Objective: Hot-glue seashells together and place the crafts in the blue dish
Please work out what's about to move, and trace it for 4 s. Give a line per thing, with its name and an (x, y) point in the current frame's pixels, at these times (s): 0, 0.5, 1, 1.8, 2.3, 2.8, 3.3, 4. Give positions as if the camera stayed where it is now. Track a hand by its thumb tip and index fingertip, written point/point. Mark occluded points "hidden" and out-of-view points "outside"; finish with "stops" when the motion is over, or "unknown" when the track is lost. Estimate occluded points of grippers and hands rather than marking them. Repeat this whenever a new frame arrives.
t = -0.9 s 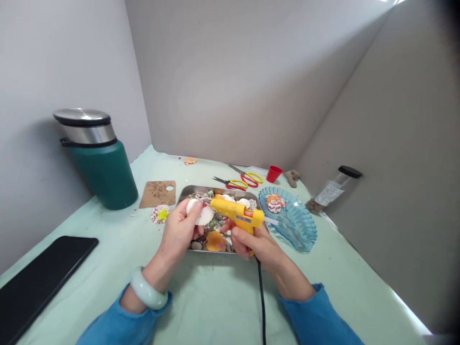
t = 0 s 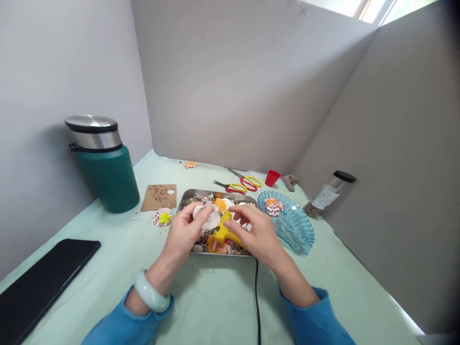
yellow hot glue gun: (226, 232) (227, 217) stops
white scallop shell with red mark: (208, 218) (211, 227) (213, 228) (211, 227) (215, 231) (217, 231) (218, 231) (214, 232)
left hand: (212, 208)/(210, 214) (222, 218)/(219, 214) (220, 218)/(218, 218) (217, 214)/(217, 212) (220, 217)/(218, 212) (223, 219)/(221, 216) (220, 214)/(223, 212) (217, 213)/(217, 217)
right hand: (227, 223)/(229, 215) (225, 221)/(226, 230) (226, 224)/(226, 232) (222, 227)/(226, 240) (227, 225)/(227, 235) (229, 225)/(228, 235) (230, 225)/(230, 236) (225, 227)/(226, 239)

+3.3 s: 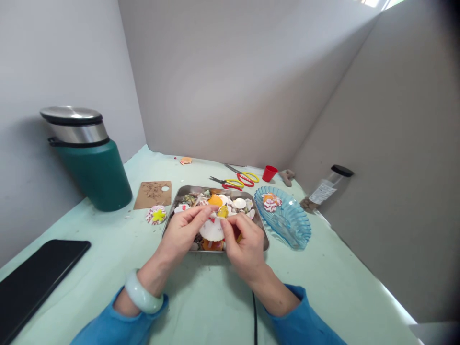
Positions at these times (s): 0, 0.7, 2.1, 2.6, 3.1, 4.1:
white scallop shell with red mark: (212, 228) (208, 229) hidden (284, 210) (279, 208) (272, 205)
left hand: (214, 211)/(217, 209) (212, 209)/(212, 214) (190, 198)/(193, 202) (196, 200)/(198, 202) (202, 204)/(201, 206) (203, 204)/(202, 206)

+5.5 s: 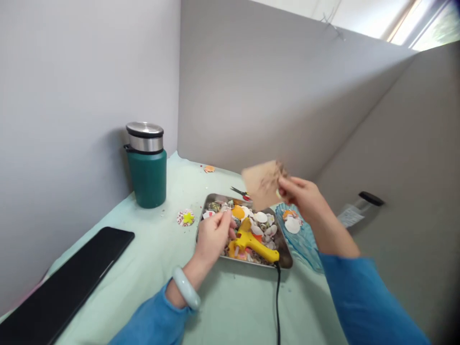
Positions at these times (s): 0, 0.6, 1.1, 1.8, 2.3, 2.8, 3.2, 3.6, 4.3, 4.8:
yellow hot glue gun: (249, 241) (249, 241) (249, 241) (249, 241) (249, 241) (249, 241) (249, 241) (249, 241) (288, 206) (286, 219)
brown cardboard card: (264, 185) hidden hidden hidden (300, 310) (294, 228) (201, 182) (187, 195) stops
left hand: (232, 212)/(235, 229) (219, 204)/(221, 217) (219, 205)/(222, 218) (220, 205)/(223, 218) (222, 205)/(224, 219) (224, 207)/(227, 222) (229, 210)/(232, 226) (231, 211)/(233, 228) (224, 206)/(222, 212) (241, 221)/(243, 218)

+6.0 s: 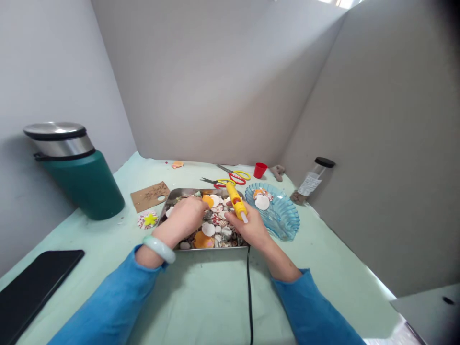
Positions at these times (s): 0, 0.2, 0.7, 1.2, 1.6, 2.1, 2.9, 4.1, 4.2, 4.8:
yellow hot glue gun: (237, 202) (236, 204) (237, 203) (239, 203) (240, 202) (228, 206) (206, 227) stops
small gray seashell: hidden hidden hidden hidden hidden (201, 211) (196, 209) (192, 206) (194, 207) (201, 216)
left hand: (203, 213)/(206, 215) (213, 212)/(215, 212) (208, 210)/(209, 209) (211, 211)/(212, 210) (208, 200)/(209, 200) (202, 213)/(201, 216) (198, 210)/(195, 209) (194, 206)/(193, 216) (196, 208)/(197, 214) (203, 216)/(203, 214)
right hand: (226, 213)/(228, 207) (226, 215)/(228, 208) (227, 215)/(229, 208) (227, 214)/(228, 207) (228, 213)/(229, 206) (221, 217)/(224, 215) (213, 213)/(214, 220) (204, 224)/(202, 229) (206, 221)/(201, 223) (209, 218)/(205, 219)

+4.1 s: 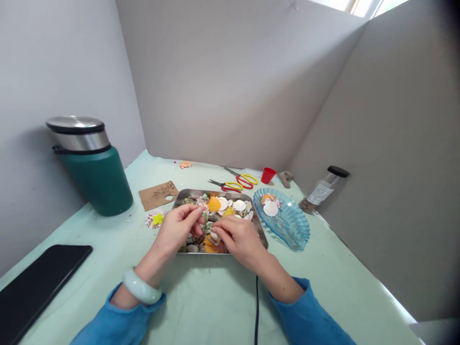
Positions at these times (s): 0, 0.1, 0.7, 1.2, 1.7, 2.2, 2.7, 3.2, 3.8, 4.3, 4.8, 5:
yellow hot glue gun: (229, 214) (229, 214) (229, 214) (229, 214) (229, 214) (229, 214) (229, 214) (229, 214) (229, 214) (231, 228) (246, 210) (235, 220)
small gray seashell: (203, 208) (206, 210) (213, 219) (214, 219) (215, 218) (214, 224) (215, 218) (214, 218) (213, 217) (200, 210) stops
left hand: (207, 208)/(204, 218) (208, 211)/(208, 217) (216, 220)/(215, 217) (216, 221)/(214, 220) (214, 222)/(216, 210) (214, 223)/(217, 212) (216, 221)/(212, 221) (214, 217)/(211, 225) (212, 218)/(208, 218) (202, 212)/(199, 213) (202, 209)/(198, 210) (203, 208)/(200, 209)
right hand: (215, 227)/(212, 233) (217, 224)/(211, 226) (221, 221)/(216, 223) (218, 224)/(216, 228) (215, 227)/(217, 233) (220, 223)/(215, 225) (221, 218)/(219, 220) (220, 220)/(218, 224) (219, 223)/(221, 218) (239, 235)/(235, 222) (232, 217)/(226, 209) (223, 234)/(217, 225)

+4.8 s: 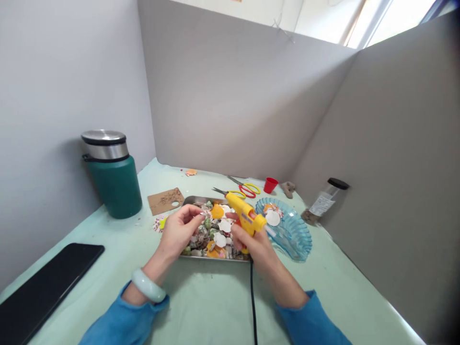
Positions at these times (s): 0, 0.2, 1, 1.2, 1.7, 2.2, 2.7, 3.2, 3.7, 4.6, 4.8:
yellow hot glue gun: (247, 217) (237, 225) (232, 230) (230, 234) (225, 240) (231, 234) (229, 236) (230, 233) (229, 235) (225, 242) (224, 243)
right hand: (233, 223)/(228, 215) (225, 238)/(220, 230) (219, 244)/(218, 241) (219, 248)/(221, 249) (219, 250)/(221, 244) (221, 246)/(230, 250) (220, 249)/(225, 251) (221, 245)/(230, 250) (219, 248)/(226, 252) (221, 252)/(218, 244) (220, 253)/(217, 245)

